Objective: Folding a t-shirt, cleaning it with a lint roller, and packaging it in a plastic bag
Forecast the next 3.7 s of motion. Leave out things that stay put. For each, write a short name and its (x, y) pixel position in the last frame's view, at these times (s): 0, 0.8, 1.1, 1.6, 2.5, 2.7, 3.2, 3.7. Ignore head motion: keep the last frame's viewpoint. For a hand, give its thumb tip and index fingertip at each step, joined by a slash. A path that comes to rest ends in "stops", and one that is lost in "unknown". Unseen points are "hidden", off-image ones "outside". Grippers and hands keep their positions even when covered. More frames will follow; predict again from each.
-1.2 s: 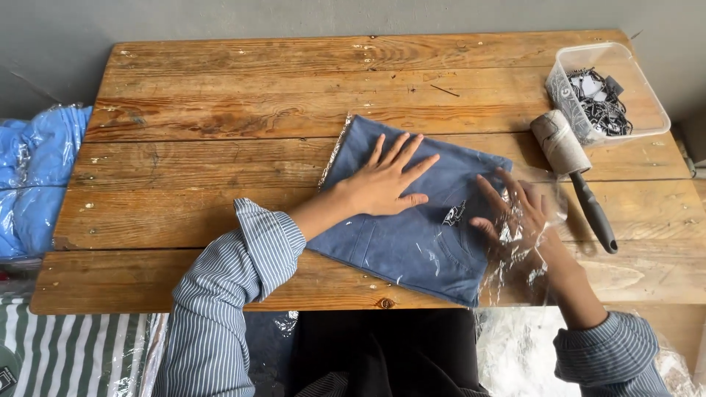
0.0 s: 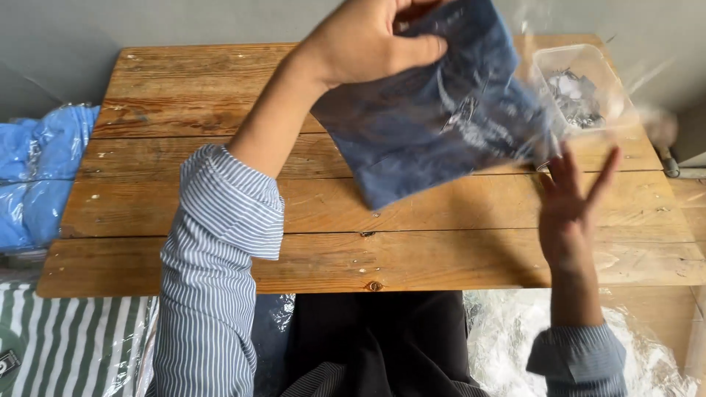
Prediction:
folded blue t-shirt in clear plastic bag: (436, 105) (362, 134) (365, 132) (368, 135) (371, 135) (368, 135) (364, 128) (317, 220)
left hand: (440, 53)/(461, 28) (305, 197)/(317, 179) (317, 207)/(330, 205) (306, 186)/(319, 184) (310, 165)/(305, 159) (314, 168)/(325, 150) (317, 197)/(324, 165) (214, 289)/(193, 277)
right hand: (558, 215)/(617, 147) (437, 202)/(419, 187) (436, 211)/(425, 205) (448, 182)/(437, 189) (434, 167)/(438, 154) (432, 166)/(426, 151) (440, 166)/(432, 161) (405, 94)/(413, 131)

